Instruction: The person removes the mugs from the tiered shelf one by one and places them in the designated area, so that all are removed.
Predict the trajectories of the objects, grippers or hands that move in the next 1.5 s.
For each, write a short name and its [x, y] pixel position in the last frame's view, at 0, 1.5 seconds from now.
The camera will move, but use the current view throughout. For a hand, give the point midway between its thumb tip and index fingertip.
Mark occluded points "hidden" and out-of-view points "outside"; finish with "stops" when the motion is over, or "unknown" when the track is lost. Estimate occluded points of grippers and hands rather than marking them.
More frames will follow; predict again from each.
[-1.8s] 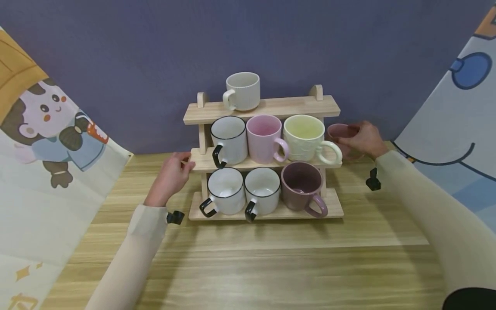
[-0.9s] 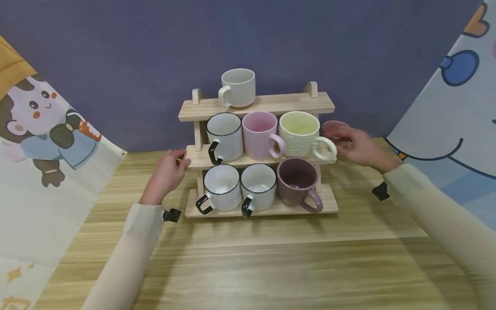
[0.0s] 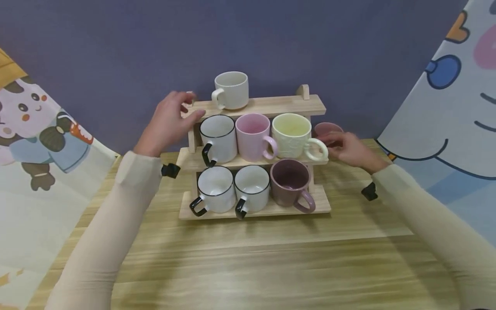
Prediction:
small plain white mug: [232, 90] [196, 80]
left hand: [200, 103] [190, 61]

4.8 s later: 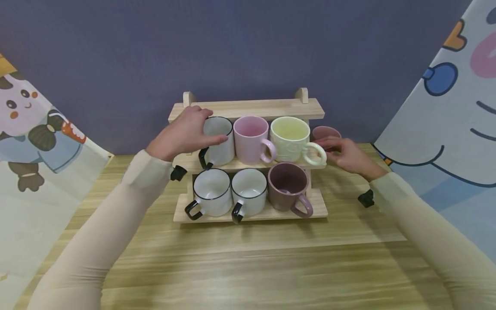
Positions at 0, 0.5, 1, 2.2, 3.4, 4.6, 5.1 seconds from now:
tall white mug with black rim: [216, 141] [192, 136] [141, 155] [158, 174] [153, 176] stops
light pink mug: [251, 139] [251, 139] [251, 139] [251, 139] [251, 139] [167, 144] [142, 195]
left hand: [220, 126] [190, 121] [138, 144] [158, 168] [245, 127] [168, 130] [141, 188]

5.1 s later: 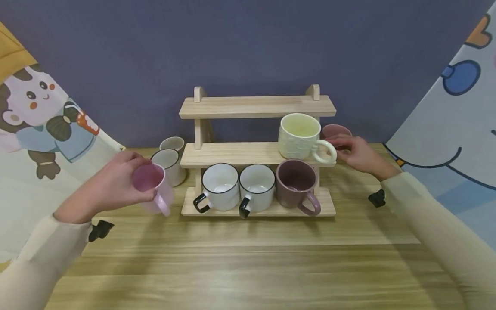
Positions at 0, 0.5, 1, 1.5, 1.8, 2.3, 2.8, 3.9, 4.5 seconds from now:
light pink mug: [153, 187] [163, 200] [163, 199] [159, 192] [159, 190] [162, 195] stops
pale yellow textured mug: [299, 136] [299, 136] [299, 136] [299, 136] [299, 136] [299, 136] [299, 136] [302, 137] [361, 146]
left hand: [153, 180] [161, 194] [164, 191] [154, 188] [152, 187] [176, 164] [188, 159] stops
right hand: [332, 147] [331, 147] [331, 148] [331, 148] [331, 148] [331, 148] [335, 143] [307, 124] [368, 136]

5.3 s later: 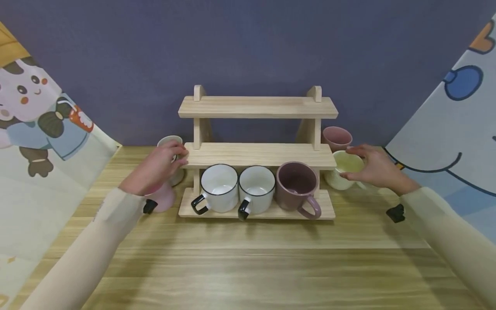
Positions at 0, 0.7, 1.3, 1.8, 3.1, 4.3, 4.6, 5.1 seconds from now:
dark mauve mug: [296, 186] [296, 186] [296, 186] [296, 186] [354, 190] stops
right hand: [348, 164] [345, 164] [351, 155] [309, 176] [354, 184] [359, 178] [348, 164] [328, 155]

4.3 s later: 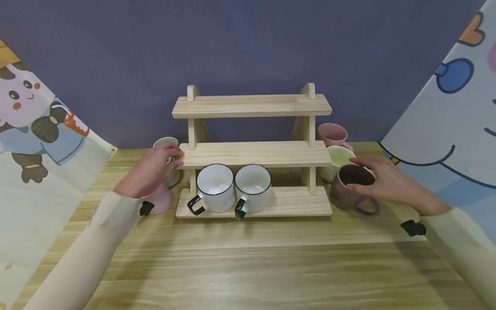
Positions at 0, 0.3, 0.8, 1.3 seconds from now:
right hand: [354, 174] [343, 160] [323, 152] [324, 153]

